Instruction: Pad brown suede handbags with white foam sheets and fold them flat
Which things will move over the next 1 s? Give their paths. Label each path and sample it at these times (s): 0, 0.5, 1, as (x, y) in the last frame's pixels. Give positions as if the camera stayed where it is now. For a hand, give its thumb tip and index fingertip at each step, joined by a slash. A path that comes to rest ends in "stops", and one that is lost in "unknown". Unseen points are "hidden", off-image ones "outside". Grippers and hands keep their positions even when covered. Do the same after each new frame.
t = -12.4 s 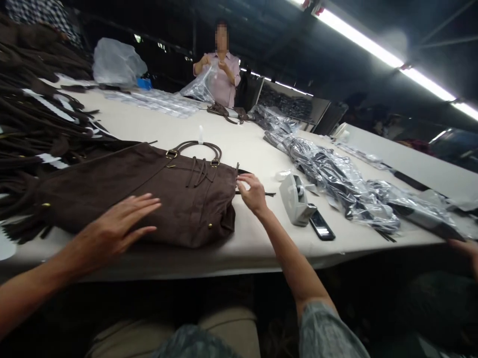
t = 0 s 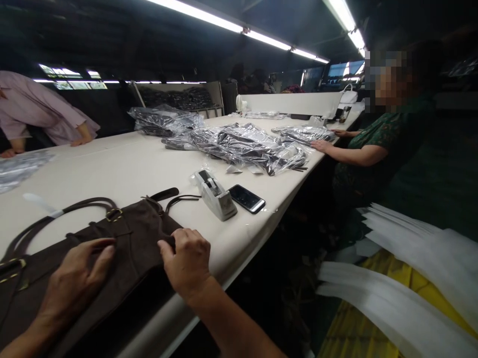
brown suede handbag: (86, 278) (66, 297) (63, 310)
left hand: (118, 252)/(121, 244) (130, 259)/(134, 240) (139, 267)/(155, 244)
right hand: (159, 246)/(169, 244) (166, 240)/(171, 237) (183, 240)/(182, 238)

